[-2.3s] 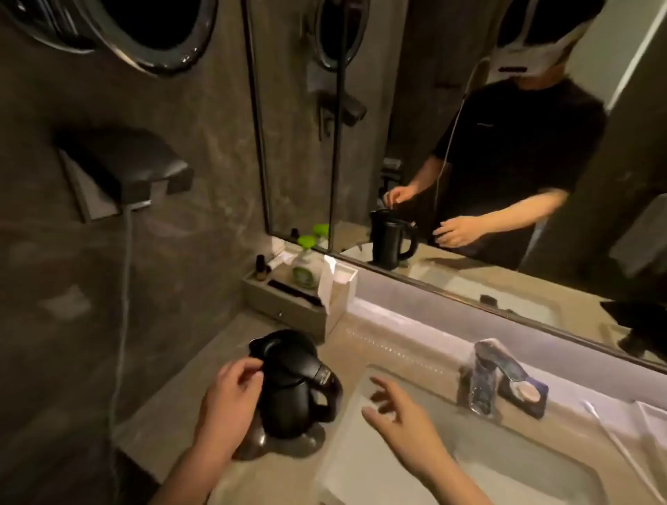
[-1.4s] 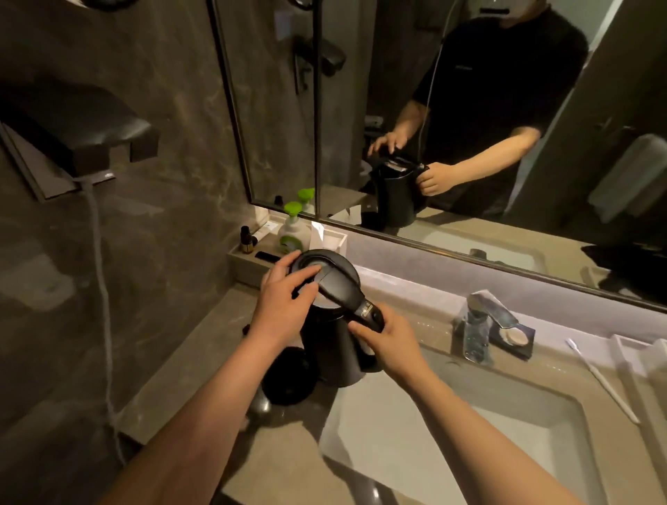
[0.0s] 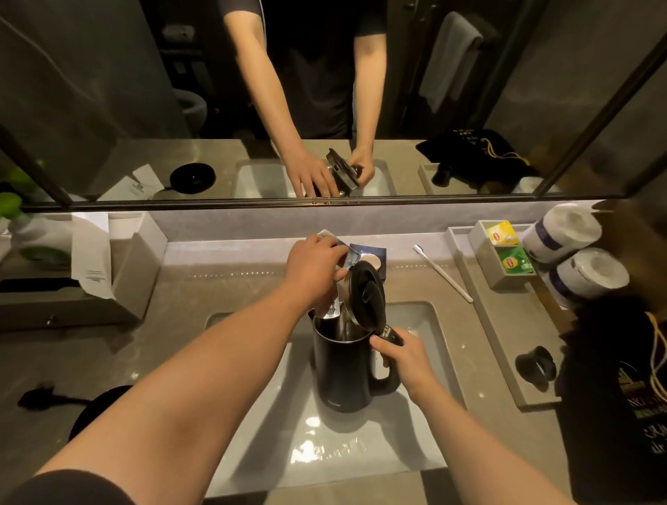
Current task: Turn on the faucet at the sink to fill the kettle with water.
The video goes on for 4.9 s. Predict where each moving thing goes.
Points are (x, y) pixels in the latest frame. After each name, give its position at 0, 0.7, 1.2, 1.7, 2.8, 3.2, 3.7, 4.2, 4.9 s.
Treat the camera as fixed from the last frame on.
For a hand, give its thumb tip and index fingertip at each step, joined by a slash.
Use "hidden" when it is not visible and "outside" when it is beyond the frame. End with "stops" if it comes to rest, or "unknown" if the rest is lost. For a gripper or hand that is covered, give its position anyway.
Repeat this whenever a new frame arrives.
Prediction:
left hand: (343, 266)/(345, 247) (323, 267)/(334, 246) (320, 270)/(334, 249) (322, 272)/(333, 244) (317, 274)/(331, 243) stops
right hand: (370, 339)/(380, 351) (365, 335)/(371, 344) stops

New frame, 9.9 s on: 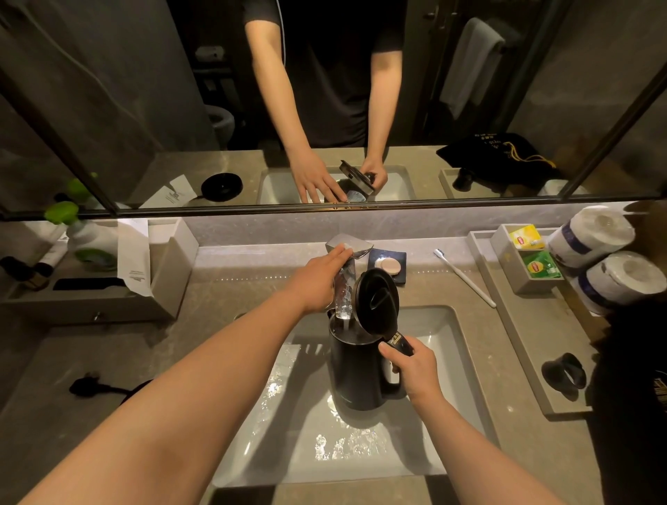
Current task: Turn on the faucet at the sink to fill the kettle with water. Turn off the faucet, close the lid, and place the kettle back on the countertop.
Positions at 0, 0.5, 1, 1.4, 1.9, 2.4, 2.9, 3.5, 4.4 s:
black electric kettle: (360, 363) (359, 365) (357, 363) (358, 363) (368, 376) (419, 375) (385, 370) (140, 416) (85, 416)
left hand: (330, 282)/(350, 247) (328, 282)/(350, 246) (330, 280)/(351, 247) (323, 280)/(353, 246) (357, 271)/(361, 251) (388, 320)/(397, 298) (348, 313)/(349, 281) (76, 401)/(80, 377) (16, 423)/(17, 395)
right hand: (380, 345)/(385, 347) (379, 347)/(384, 348) (379, 347)/(385, 350) (381, 347)/(385, 348) (391, 362)/(398, 364) (456, 372)/(459, 373) (436, 360)/(439, 357) (190, 395)/(194, 376) (131, 392)/(135, 374)

